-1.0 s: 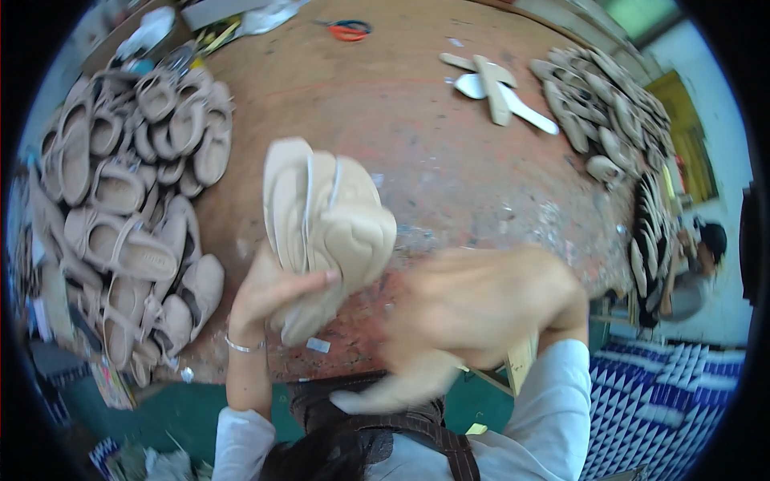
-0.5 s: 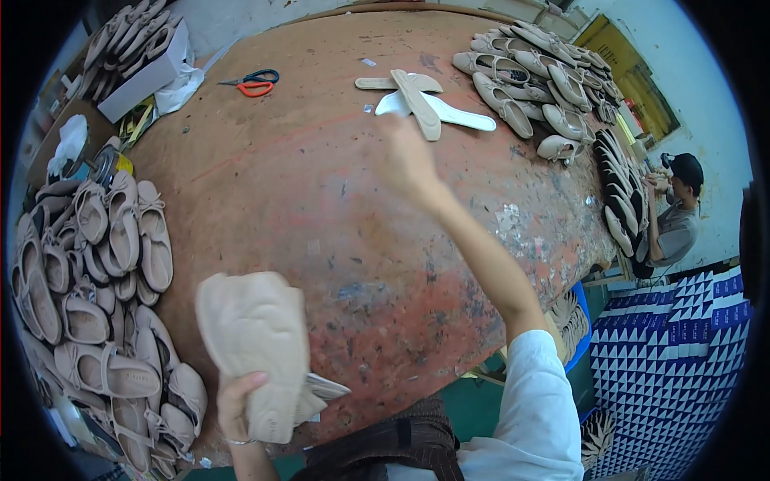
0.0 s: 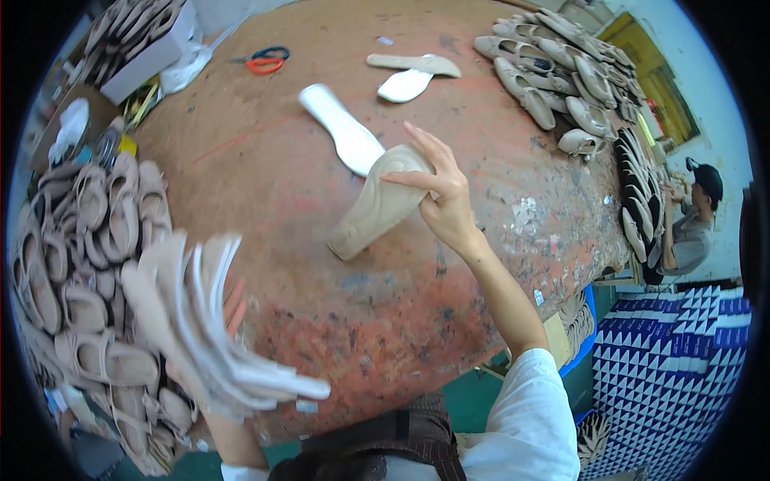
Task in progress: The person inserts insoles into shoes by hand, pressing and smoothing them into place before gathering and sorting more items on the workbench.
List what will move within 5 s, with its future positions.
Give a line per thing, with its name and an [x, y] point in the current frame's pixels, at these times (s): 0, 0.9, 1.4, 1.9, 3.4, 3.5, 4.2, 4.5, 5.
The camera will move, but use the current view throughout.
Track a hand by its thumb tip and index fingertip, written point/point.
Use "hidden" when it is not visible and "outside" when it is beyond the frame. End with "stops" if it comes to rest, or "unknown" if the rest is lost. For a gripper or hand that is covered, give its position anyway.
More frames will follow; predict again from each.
stack of beige insoles: [211, 331] [259, 359] [223, 345] [223, 303] [289, 425] [288, 428] [275, 428] [284, 425] [259, 432]
beige insole with white underside: [380, 202] [276, 365] hidden hidden hidden hidden hidden hidden hidden
beige insole with white underside: [343, 129] [343, 129] [212, 286] [212, 314] hidden hidden hidden hidden hidden
beige insole with white underside: [415, 64] [415, 64] [415, 64] [415, 64] [356, 415] [352, 418] [315, 450] [309, 442] hidden
left hand: [188, 319]/[202, 272] [273, 374]/[255, 328] [219, 342]/[215, 306] [201, 328]/[220, 291] [298, 479]/[283, 422] [298, 479]/[286, 425] [291, 436]/[257, 404] [309, 446]/[278, 408] [259, 460]/[253, 403]
right hand: [419, 184]/[389, 175] [311, 251]/[296, 217] [278, 316]/[266, 271] [375, 112]/[396, 80] [338, 382]/[303, 346] [341, 389]/[304, 356] [315, 433]/[307, 378] [311, 438]/[316, 367] [284, 479]/[284, 413]

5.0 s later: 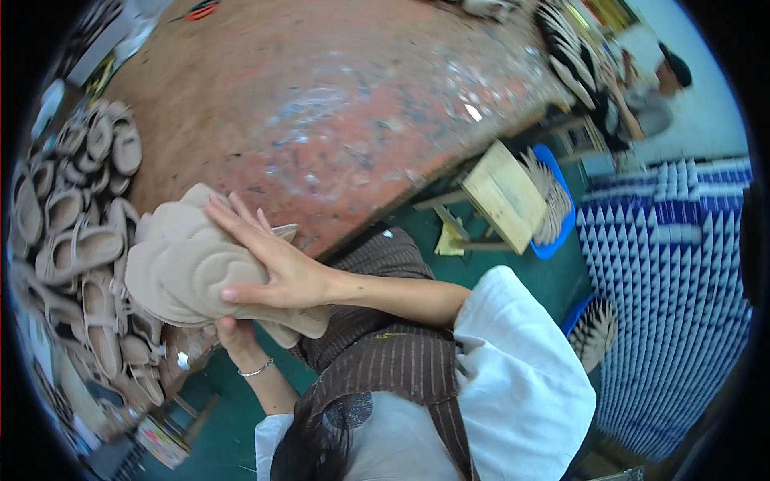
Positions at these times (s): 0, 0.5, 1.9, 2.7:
stack of beige insoles: [211, 267] [221, 276] [194, 79] [109, 81]
left hand: [219, 321]/[216, 270] [234, 325]/[219, 279] [211, 94]/[182, 77] [119, 91]/[95, 76]
right hand: [230, 305]/[223, 201] [258, 326]/[235, 236] [264, 115]/[270, 95] [285, 146]/[298, 112]

